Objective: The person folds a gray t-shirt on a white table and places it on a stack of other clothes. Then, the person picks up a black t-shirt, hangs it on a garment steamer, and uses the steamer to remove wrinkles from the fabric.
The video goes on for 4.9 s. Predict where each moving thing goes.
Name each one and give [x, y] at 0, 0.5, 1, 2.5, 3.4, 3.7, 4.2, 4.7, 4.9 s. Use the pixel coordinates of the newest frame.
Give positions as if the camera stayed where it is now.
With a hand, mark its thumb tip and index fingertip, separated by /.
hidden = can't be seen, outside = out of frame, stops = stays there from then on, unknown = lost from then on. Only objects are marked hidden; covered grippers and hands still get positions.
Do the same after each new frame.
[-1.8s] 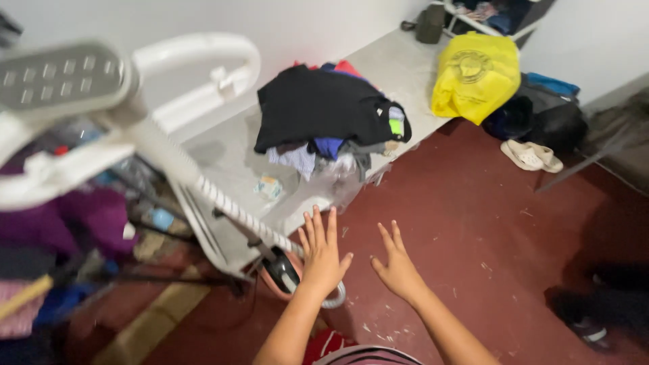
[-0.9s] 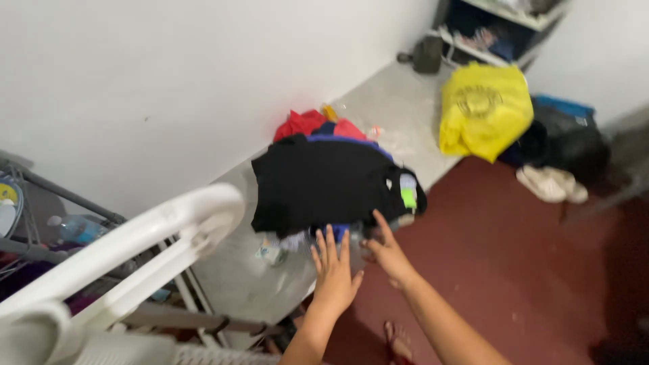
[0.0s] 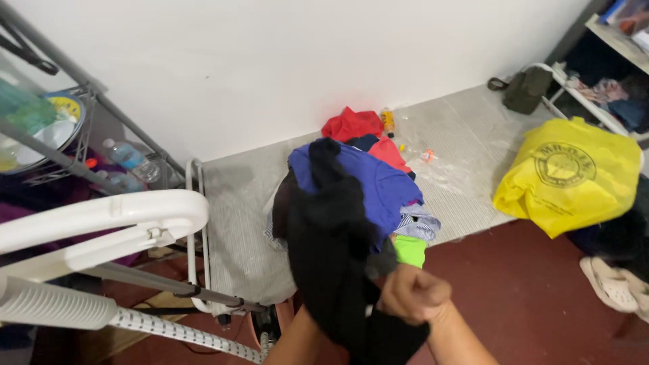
black long-sleeved shirt: [333, 259] [326, 313] [294, 329] outside outside outside outside outside outside
left hand: [364, 265]/[332, 235] outside/[309, 351] [257, 343]/[258, 331] outside outside outside outside outside outside
right hand: [449, 310]/[432, 320] [341, 344]/[322, 328] [312, 316]/[304, 321] outside outside outside outside outside outside

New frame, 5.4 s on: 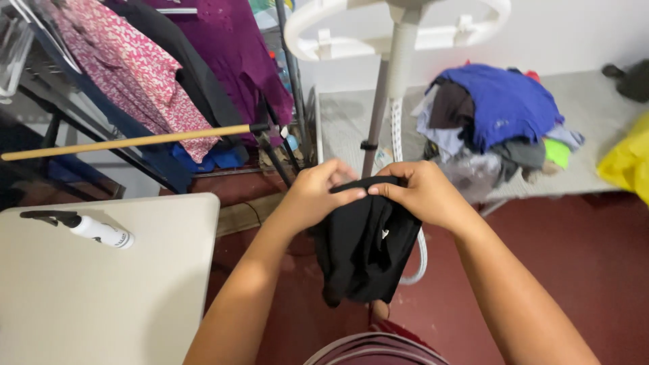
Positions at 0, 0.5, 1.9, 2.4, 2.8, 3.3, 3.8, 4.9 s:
black long-sleeved shirt: [365, 243] [378, 190] [346, 161] [349, 173] [361, 167] [372, 167] [356, 142] [374, 187]
left hand: [359, 192]/[356, 181] [348, 152]/[345, 150] [322, 109]/[318, 104] [327, 110]/[322, 106] [329, 102]/[330, 98] [351, 117]/[334, 103] [397, 179]/[396, 170] [393, 162]/[395, 143]
right hand: [374, 192]/[376, 187] [382, 143]/[382, 143] [330, 97]/[335, 69] [332, 81]/[340, 69] [336, 78]/[342, 68] [363, 90]/[369, 63] [408, 140]/[413, 115] [431, 154]/[426, 153]

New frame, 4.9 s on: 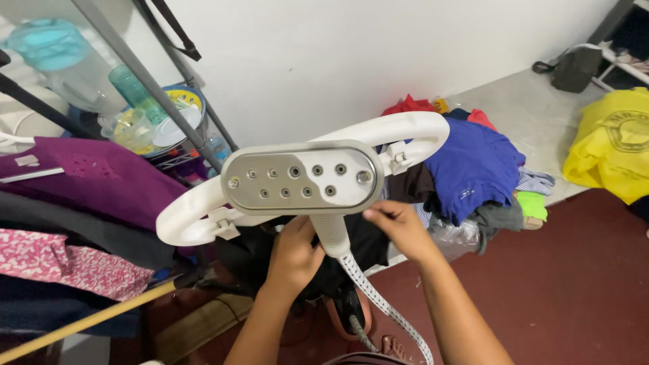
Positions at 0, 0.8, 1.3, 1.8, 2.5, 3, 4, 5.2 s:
black long-sleeved shirt: [314, 266] [318, 254] [325, 252] [329, 248] [330, 236] [329, 229] [335, 194] [335, 194]
white handheld steamer head with hose: [304, 185] [304, 185] [304, 185] [304, 185] [304, 185] [304, 185] [334, 141] [326, 159]
left hand: [327, 240]/[325, 220] [407, 219]/[402, 195] [408, 215]/[415, 209] [425, 199]/[416, 197] [426, 158]/[420, 118] [431, 140]/[426, 114] [359, 209]/[359, 207] [304, 178]/[301, 138]
right hand: [365, 217]/[361, 215] [435, 214]/[445, 212] [435, 226]/[429, 217] [441, 215]/[434, 206] [426, 172]/[421, 170] [432, 161]/[430, 158] [371, 204]/[380, 181] [390, 112]/[427, 92]

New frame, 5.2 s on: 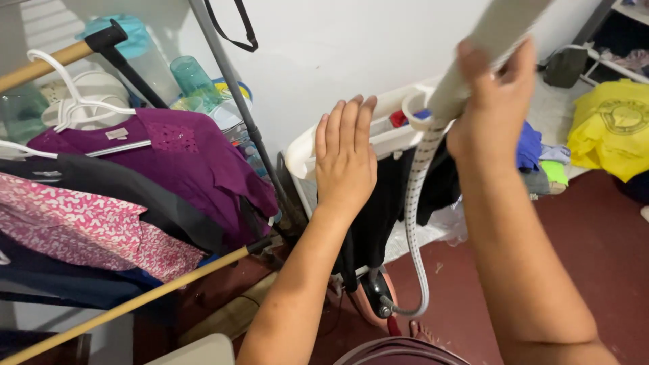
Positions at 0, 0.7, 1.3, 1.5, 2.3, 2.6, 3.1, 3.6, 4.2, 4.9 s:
black long-sleeved shirt: [385, 203] [403, 168] [407, 179] [407, 179] [389, 192] [375, 189] [376, 188] [382, 179] [378, 175] [377, 169]
white handheld steamer head with hose: [492, 41] [416, 214] [415, 264] [424, 294] [365, 251] outside [317, 311] [317, 311] [322, 288] [422, 239]
left hand: [366, 144]/[369, 98] [338, 200]/[311, 183] [355, 277]/[337, 261] [365, 314]/[344, 309] outside outside outside outside outside [326, 283]/[322, 272]
right hand: [465, 51]/[492, 33] [418, 253]/[413, 233] [427, 302]/[428, 284] [436, 331]/[431, 309] [365, 259]/[369, 254] outside/[373, 359] [350, 318]/[358, 306] [347, 320]/[354, 313] [349, 304]/[358, 290] [443, 272]/[436, 272]

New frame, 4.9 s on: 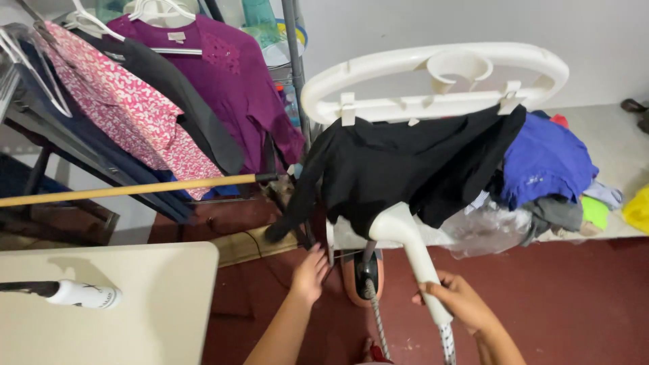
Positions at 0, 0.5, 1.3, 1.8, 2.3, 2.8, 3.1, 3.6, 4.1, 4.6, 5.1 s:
black long-sleeved shirt: [406, 167] [407, 170] [419, 162] [409, 176] [415, 182] [420, 175] [390, 178] [378, 163] stops
white handheld steamer head with hose: [406, 241] [426, 245] [382, 226] [368, 209] [361, 266] [389, 182] [352, 260] [379, 241] [386, 221] [391, 190] [372, 245]
left hand: [316, 254]/[318, 245] [325, 173]/[315, 167] [350, 244]/[346, 225] [367, 288]/[368, 282] [359, 303]/[362, 299] [362, 318]/[364, 321] [339, 283]/[341, 283] [256, 243]/[289, 225] [370, 290]/[373, 287] [377, 294]/[377, 287] [364, 288]/[363, 286]
right hand: [425, 285]/[419, 283] [441, 288]/[432, 282] [409, 269]/[399, 263] [380, 249]/[387, 248] [375, 306]/[384, 301] [394, 217]/[405, 227] [368, 284]/[379, 286] [393, 281]/[396, 286] [398, 259]/[401, 263] [401, 222]/[413, 226] [389, 277]/[397, 282]

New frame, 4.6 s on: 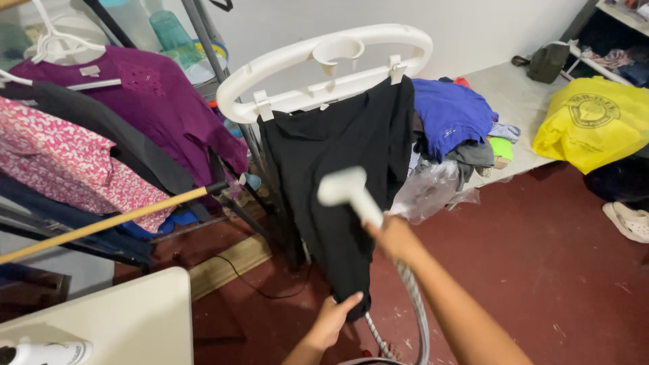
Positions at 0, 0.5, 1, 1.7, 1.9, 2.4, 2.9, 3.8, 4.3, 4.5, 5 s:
black long-sleeved shirt: [337, 167] [334, 168] [333, 169] [340, 168] [355, 177] [407, 148] [407, 148] [386, 182] [405, 169] [401, 166] [398, 161]
white handheld steamer head with hose: [351, 193] [345, 250] [358, 167] [389, 238] [391, 244] [400, 245] [440, 241] [466, 243] [464, 221] [453, 222] [430, 226]
left hand: [359, 296]/[358, 288] [347, 293]/[346, 291] [354, 302]/[350, 302] [282, 255]/[295, 242] [282, 263]/[298, 239] [372, 281]/[375, 280] [392, 259]/[392, 254] [409, 185]/[409, 186] [432, 225]/[428, 218] [434, 241]/[429, 231] [439, 278]/[429, 276]
right hand: [366, 221]/[379, 223] [367, 276]/[376, 279] [368, 199]/[376, 207] [410, 271]/[409, 276] [417, 277]/[416, 280] [431, 277]/[429, 278] [458, 286]/[454, 274] [479, 282]/[478, 274] [479, 257]/[479, 250] [482, 258]/[474, 253] [464, 261]/[459, 247]

